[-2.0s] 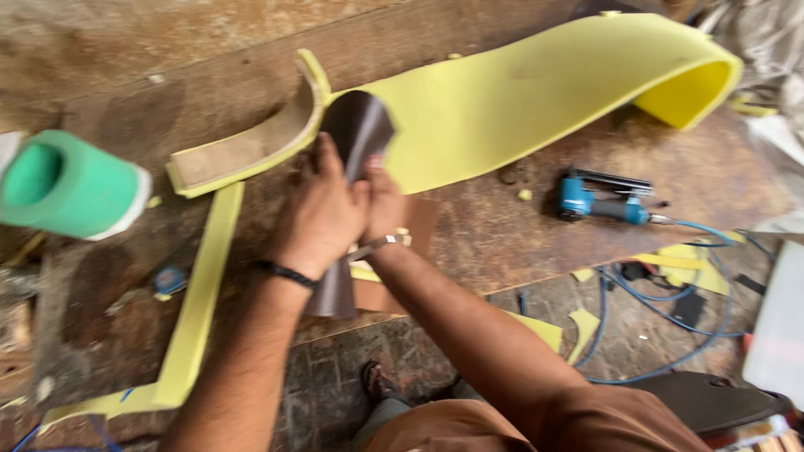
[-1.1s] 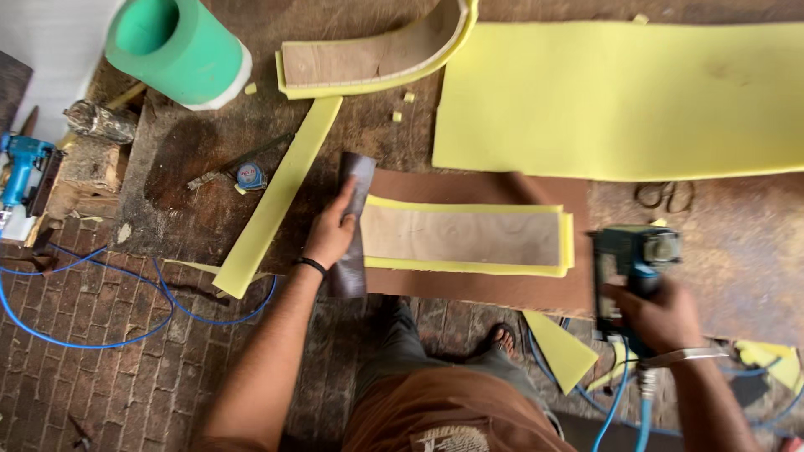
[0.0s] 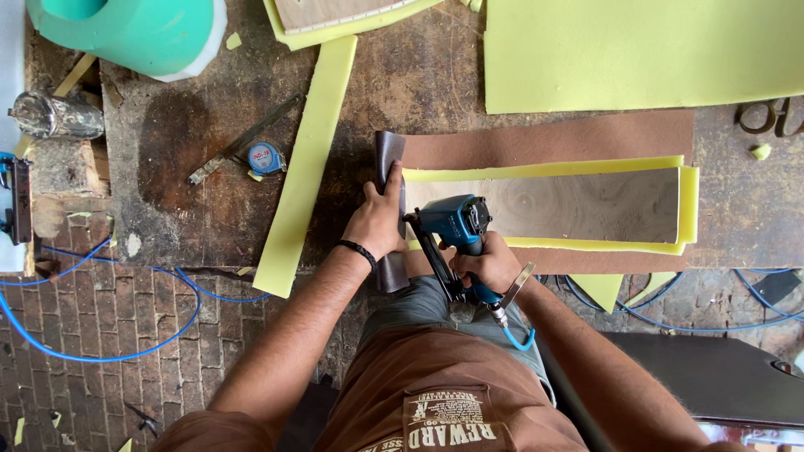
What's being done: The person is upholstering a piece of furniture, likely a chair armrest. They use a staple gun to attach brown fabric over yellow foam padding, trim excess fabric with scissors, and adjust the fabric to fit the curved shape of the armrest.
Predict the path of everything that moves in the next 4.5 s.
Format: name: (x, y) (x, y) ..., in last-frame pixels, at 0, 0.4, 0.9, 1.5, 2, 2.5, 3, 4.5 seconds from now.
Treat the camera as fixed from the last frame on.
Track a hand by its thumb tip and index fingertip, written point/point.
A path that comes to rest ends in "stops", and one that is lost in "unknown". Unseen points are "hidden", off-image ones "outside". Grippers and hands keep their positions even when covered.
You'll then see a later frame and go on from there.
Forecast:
curved plywood armrest with yellow foam and brown fabric: (534, 207) (530, 211) (535, 239) stops
blue pneumatic staple gun: (455, 241) (460, 245) (496, 158) (488, 176) stops
left hand: (401, 249)/(394, 158) (403, 255)/(384, 162) (374, 367)/(368, 391) (418, 356)/(416, 347) (441, 354)/(440, 355) (436, 347)/(435, 341) (438, 352)/(436, 342) (492, 273)/(506, 248)
right hand: (457, 266)/(444, 250) (459, 262)/(457, 251) (480, 180)/(481, 144) (434, 343)/(438, 331) (416, 355)/(399, 334) (417, 359)/(403, 342) (422, 346)/(415, 327) (532, 271)/(521, 242)

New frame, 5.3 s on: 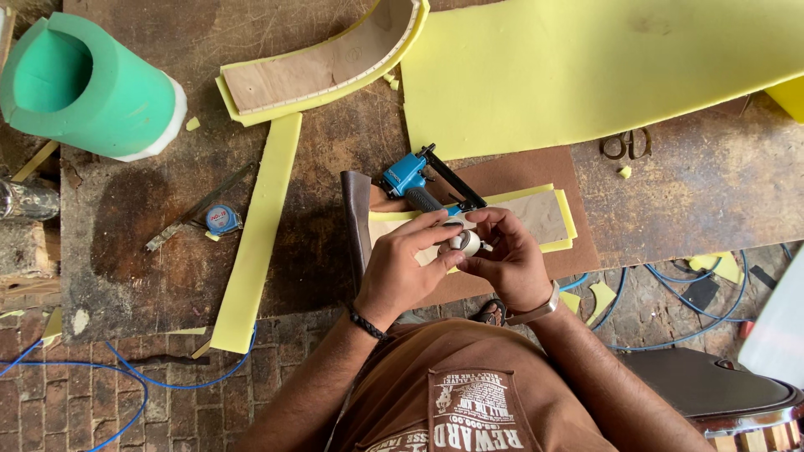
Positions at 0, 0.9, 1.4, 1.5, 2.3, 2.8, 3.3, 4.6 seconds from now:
blue pneumatic staple gun: (425, 183) (425, 183) (425, 183) (425, 183) (425, 183) (425, 183) (421, 181) (437, 229)
small white earbud case: (464, 242) (467, 254) (468, 252) (464, 251) (446, 250) (406, 367) hidden hidden
left hand: (454, 253)/(455, 231) (576, 318)/(604, 299) (632, 326)/(659, 298) (627, 328)/(652, 299) (450, 272)/(448, 235) (416, 361)/(405, 377) (386, 375)/(399, 365) (369, 260)/(339, 229)
right hand: (461, 263)/(469, 219) (473, 274)/(467, 238) (473, 268)/(466, 234) (472, 269)/(465, 235) (443, 259)/(433, 243) (443, 268)/(434, 271) (435, 226)/(438, 203) (437, 243)/(437, 239)

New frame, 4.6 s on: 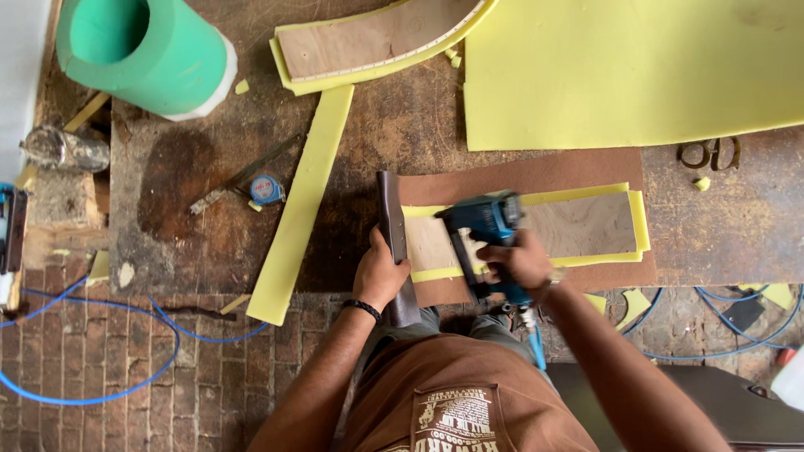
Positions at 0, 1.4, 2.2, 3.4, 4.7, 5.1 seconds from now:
curved plywood armrest with yellow foam and brown fabric: (518, 231) (556, 231) (556, 165) (622, 165) (648, 195) (612, 229)
blue pneumatic staple gun: (487, 245) (732, 217) stops
left hand: (407, 261)/(379, 225) (394, 259)/(376, 247) (577, 115)/outside (540, 66)/(536, 78) (660, 159)/(674, 106) (525, 123)/(526, 130)
right hand: (482, 254)/(482, 248) (637, 210)/(623, 203) (630, 128)/(593, 67) (611, 47)/(624, 59) (750, 185)/(727, 157) (746, 242)/(717, 219)

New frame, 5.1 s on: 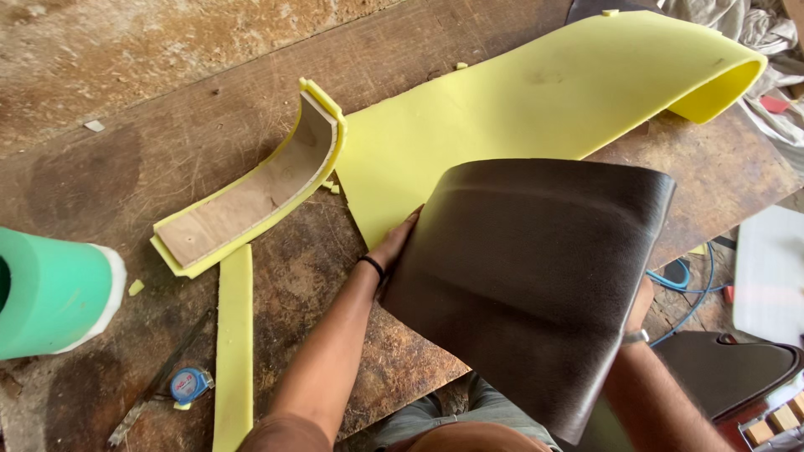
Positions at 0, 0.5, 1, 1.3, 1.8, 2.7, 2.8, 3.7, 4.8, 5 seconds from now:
curved plywood armrest with yellow foam and brown fabric: (521, 276) (484, 257) (453, 251) (383, 266) (374, 289) (362, 295) (362, 293) (371, 290) (416, 274) (414, 273)
blue pneumatic staple gun: (596, 221) (596, 221) (596, 221) (596, 221) (560, 201) (344, 349) (345, 347) (403, 335) (583, 223) (583, 223)
left hand: (416, 215)/(421, 216) (478, 198)/(479, 156) (504, 170)/(466, 99) (361, 229)/(334, 193) (296, 360)/(243, 344) (349, 362)/(289, 347) (353, 363)/(292, 344) (370, 387)/(294, 351) (469, 238)/(467, 243) (473, 239)/(473, 241)
right hand: (611, 246)/(584, 237) (539, 214)/(508, 195) (483, 167)/(455, 160) (365, 212)/(358, 230) (547, 238)/(576, 192) (368, 355)/(373, 353) (368, 350)/(372, 347) (423, 354)/(419, 340) (553, 181)/(559, 173) (564, 184)/(574, 195)

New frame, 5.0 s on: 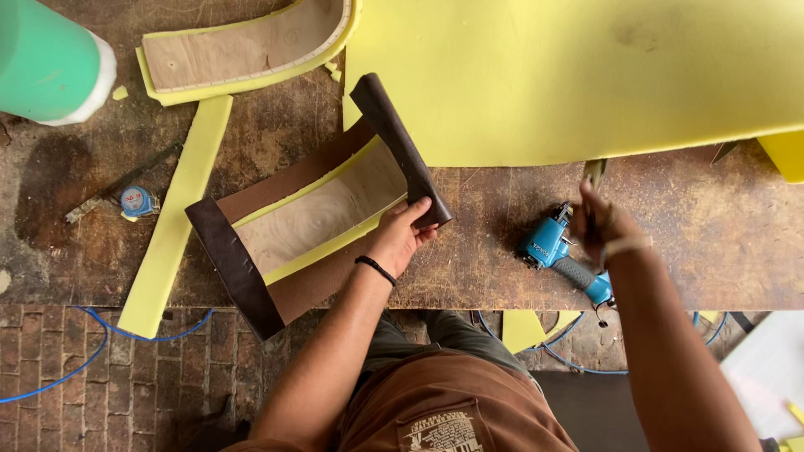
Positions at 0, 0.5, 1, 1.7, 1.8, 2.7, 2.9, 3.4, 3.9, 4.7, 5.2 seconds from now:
curved plywood armrest with yellow foam and brown fabric: (320, 211) (306, 212) (300, 207) (315, 198) (318, 194) (317, 199) (317, 199) (338, 178) (339, 186) (338, 188) (328, 191)
large metal scissors: (593, 186) (481, 311) (463, 277) (507, 294) (501, 289) (490, 282) (509, 278) (572, 279) (524, 279) (506, 277) (509, 305)
left hand: (425, 203)/(429, 204) (421, 202)/(420, 206) (422, 213)/(430, 213) (431, 253)/(438, 257) (434, 258)/(438, 263) (357, 246)/(335, 223) (428, 234)/(395, 196) (373, 300)/(384, 273) (426, 267)/(424, 262) (427, 268)/(421, 264) (446, 254)/(438, 251)
right hand: (584, 191)/(586, 208) (473, 360)/(491, 364) (448, 317)/(467, 327) (528, 315)/(553, 350) (529, 303)/(553, 338) (503, 311)/(519, 345) (514, 312)/(529, 342) (586, 330)/(595, 293) (556, 318)/(555, 286) (540, 301)/(542, 278) (528, 342)/(551, 329)

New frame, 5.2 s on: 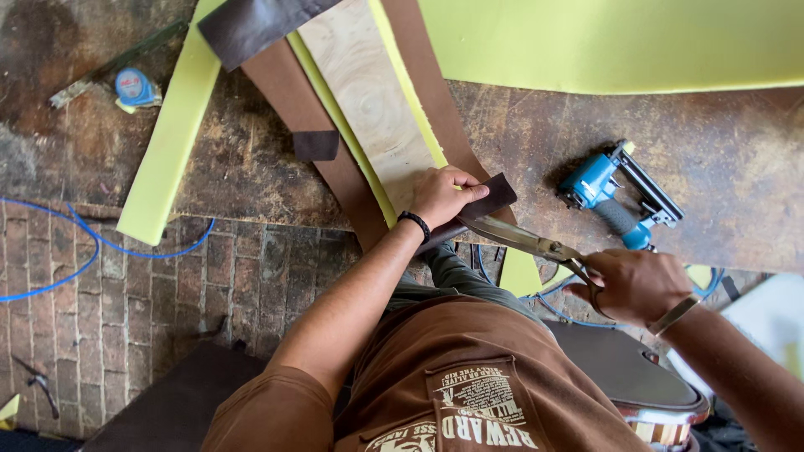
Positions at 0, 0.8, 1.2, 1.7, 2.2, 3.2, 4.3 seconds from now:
curved plywood armrest with yellow foam and brown fabric: (371, 107) (370, 142) (370, 142) (370, 142) (395, 158) (387, 139) (375, 110)
large metal scissors: (550, 250) (519, 249) (475, 201) (378, 127) (386, 129) (384, 110) (412, 3)
small brown fabric scrap: (494, 195) (432, 175) (409, 263) (344, 200) (349, 122) stops
left hand: (487, 192)/(477, 189) (427, 169)/(422, 161) (418, 286)/(411, 245) (359, 206)/(357, 192) (363, 59)/(357, 92) (351, 42)/(358, 51) outside
right hand: (568, 287)/(591, 276) (528, 287)/(554, 298) (477, 243)/(490, 257) (382, 148)/(398, 174) (394, 149)/(406, 178) (383, 137)/(396, 164) (429, 20)/(451, 8)

